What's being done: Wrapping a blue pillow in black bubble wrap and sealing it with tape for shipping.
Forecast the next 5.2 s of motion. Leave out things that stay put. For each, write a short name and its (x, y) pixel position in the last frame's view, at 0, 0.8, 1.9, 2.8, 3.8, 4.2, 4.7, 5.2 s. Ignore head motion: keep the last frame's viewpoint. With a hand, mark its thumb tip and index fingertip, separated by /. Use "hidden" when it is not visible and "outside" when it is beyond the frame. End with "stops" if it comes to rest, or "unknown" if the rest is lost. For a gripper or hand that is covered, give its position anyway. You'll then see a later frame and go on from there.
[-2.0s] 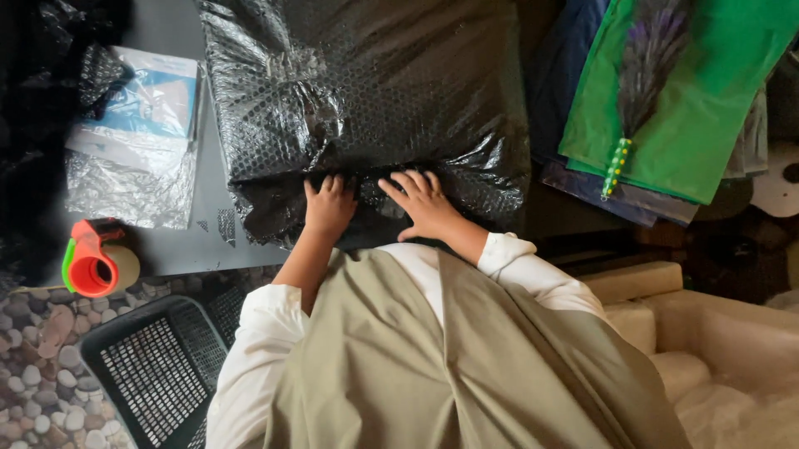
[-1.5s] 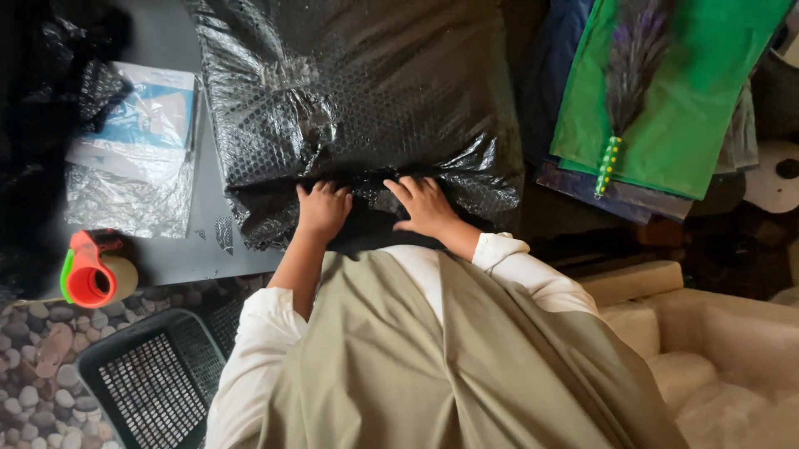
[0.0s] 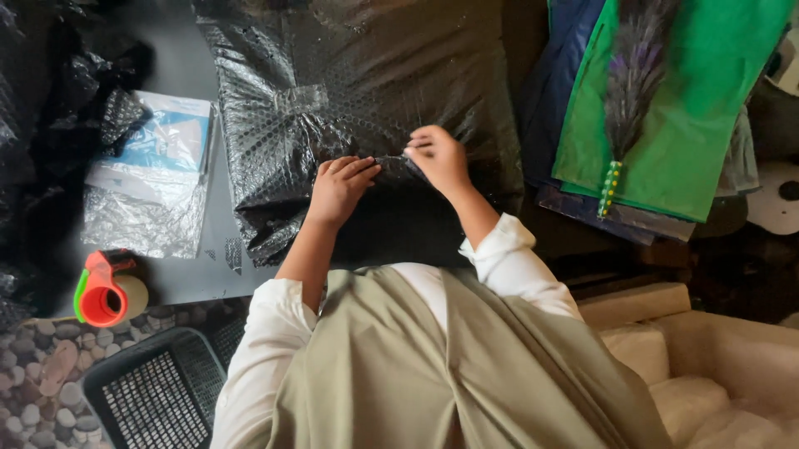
orange and green tape dispenser: (110, 291) (110, 291) (104, 279) (113, 288) (371, 183) (374, 199) (356, 251) (351, 260)
left hand: (375, 181)/(378, 168) (375, 182)/(378, 169) (144, 271)/(67, 293) (141, 284)/(102, 303) (378, 215)/(353, 172) (380, 236)/(350, 185) (369, 288)/(332, 225) (366, 299)/(325, 238)
right hand: (407, 156)/(413, 141) (481, 160)/(484, 155) (395, 169)/(399, 162) (393, 170)/(397, 165) (395, 161)/(398, 155) (392, 182)/(398, 150) (377, 232)/(367, 204) (374, 234)/(367, 228)

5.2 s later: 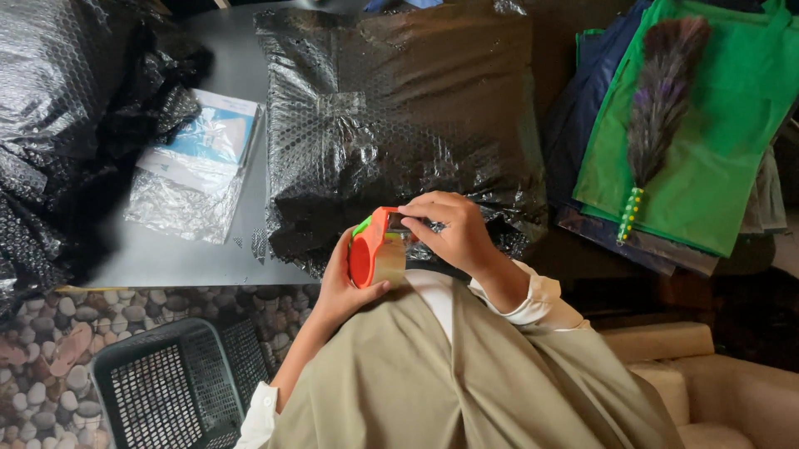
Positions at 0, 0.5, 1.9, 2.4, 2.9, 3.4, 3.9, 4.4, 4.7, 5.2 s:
orange and green tape dispenser: (378, 248) (374, 251) (340, 235) (351, 238) (356, 237) (359, 233) (361, 240) (361, 257) (357, 261) (323, 278)
strip of clear tape: hidden hidden hidden hidden hidden hidden hidden (405, 208) (395, 210) (357, 243)
left hand: (389, 287)/(354, 227) (383, 289)/(345, 231) (366, 258)/(302, 229) (378, 270)/(315, 227) (377, 271)/(322, 239) (362, 261)/(353, 259) (370, 281)/(345, 273) (358, 284)/(340, 286) (352, 289)/(336, 293) (325, 307)/(308, 314)
right hand: (405, 218)/(399, 211) (416, 207)/(413, 205) (380, 217)/(383, 210) (384, 225)/(386, 223) (386, 231)/(390, 234) (391, 222)/(401, 190) (398, 230)/(405, 226) (417, 192)/(420, 188) (404, 195)/(408, 193) (378, 214)/(382, 210)

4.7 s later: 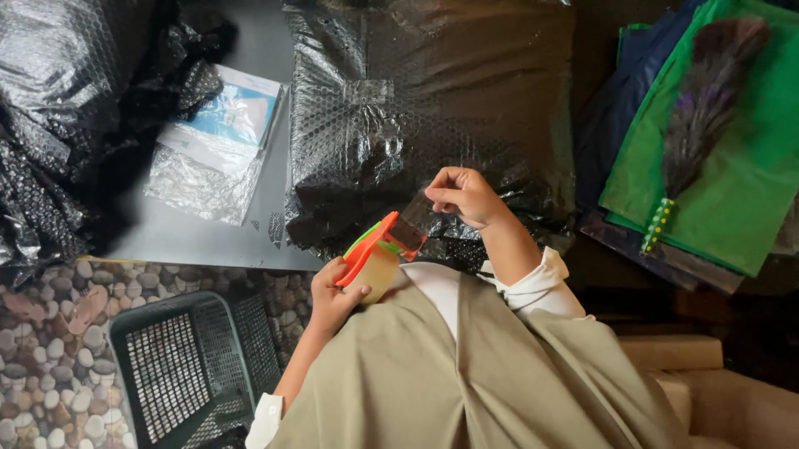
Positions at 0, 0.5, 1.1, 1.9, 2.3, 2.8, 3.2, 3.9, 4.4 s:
orange and green tape dispenser: (376, 257) (340, 272) (196, 364) (72, 444) (71, 414) (37, 384) (47, 364) (68, 373) (91, 357)
strip of clear tape: (418, 210) (387, 243) (229, 295) (112, 275) (115, 262) (43, 277) stops
left hand: (369, 286)/(353, 288) (341, 301)/(323, 307) (196, 406)/(190, 410) outside outside (35, 419)/(65, 419) (56, 389)/(73, 405) (76, 383)/(86, 409) (98, 366)/(112, 384)
right hand: (427, 193)/(431, 191) (403, 215)/(407, 211) (222, 282)/(225, 278) (122, 261)/(111, 256) (126, 250)/(123, 246) (49, 270)/(46, 258) outside (25, 356)/(32, 347) outside

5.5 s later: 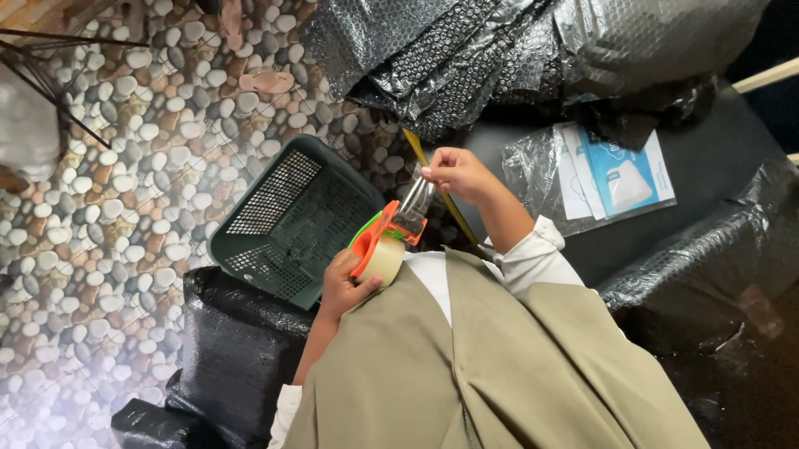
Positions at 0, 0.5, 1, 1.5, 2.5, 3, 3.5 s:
orange and green tape dispenser: (382, 246) (381, 252) (363, 249) (366, 248) (370, 231) (365, 231) (375, 233)
strip of clear tape: (417, 196) (408, 221) (424, 221) (437, 191) (443, 185) stops
left hand: (380, 281)/(365, 277) (382, 293)/(363, 288) (365, 292)/(351, 280) (366, 285)/(347, 283) (381, 263)/(355, 269) (377, 260)/(350, 271) (388, 264)/(358, 267)
right hand: (423, 173)/(431, 173) (406, 213)/(409, 213) (435, 206)/(441, 207) (444, 180)/(455, 183) (406, 208)/(408, 203) (386, 237)/(393, 235) (398, 237)/(415, 238)

